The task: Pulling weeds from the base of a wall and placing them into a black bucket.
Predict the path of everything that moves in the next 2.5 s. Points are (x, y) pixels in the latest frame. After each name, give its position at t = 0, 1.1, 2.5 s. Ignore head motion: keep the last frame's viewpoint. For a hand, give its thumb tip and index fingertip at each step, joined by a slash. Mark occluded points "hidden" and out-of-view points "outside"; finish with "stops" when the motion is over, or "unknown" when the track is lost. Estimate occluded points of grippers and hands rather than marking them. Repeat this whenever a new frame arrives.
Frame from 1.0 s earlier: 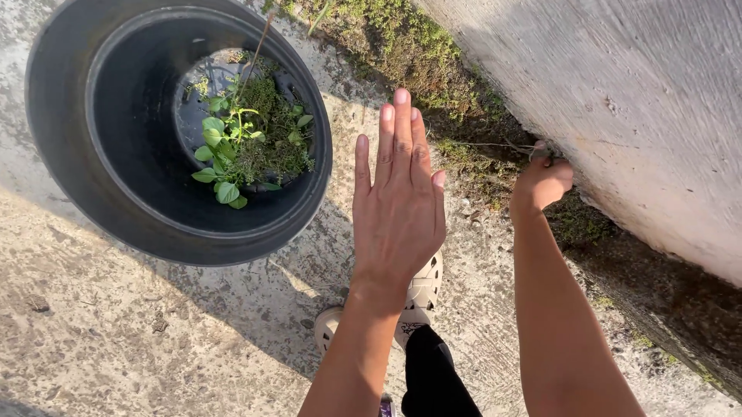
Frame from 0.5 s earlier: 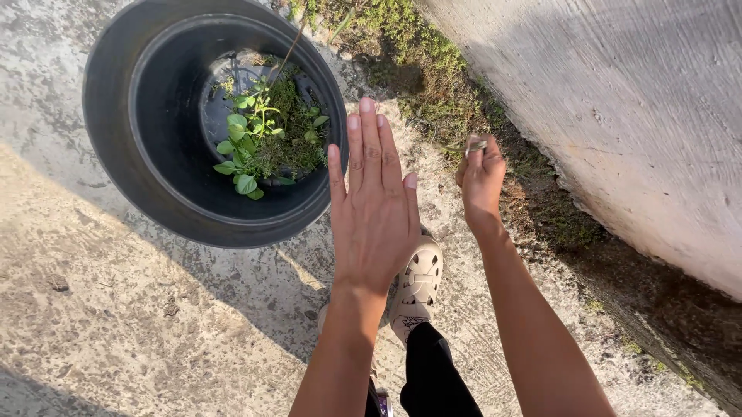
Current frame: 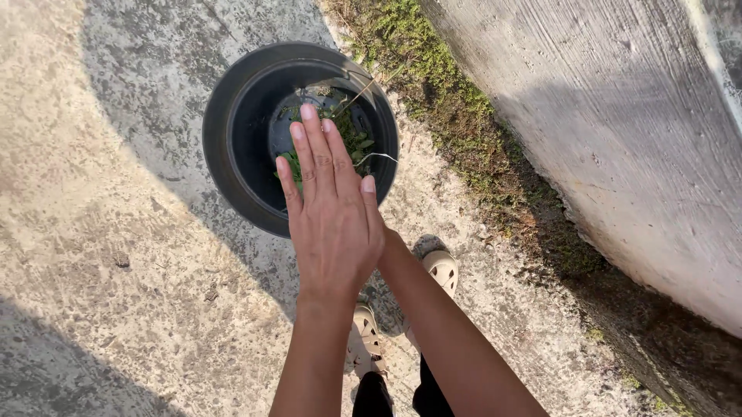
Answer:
small weed with thin pale root: (364, 159) hidden (353, 183)
left hand: (365, 179)/(323, 123) (330, 92)/(291, 48) (455, 191)/(442, 157)
right hand: (338, 169)/(320, 124) (325, 119)/(317, 104) (468, 203)/(477, 217)

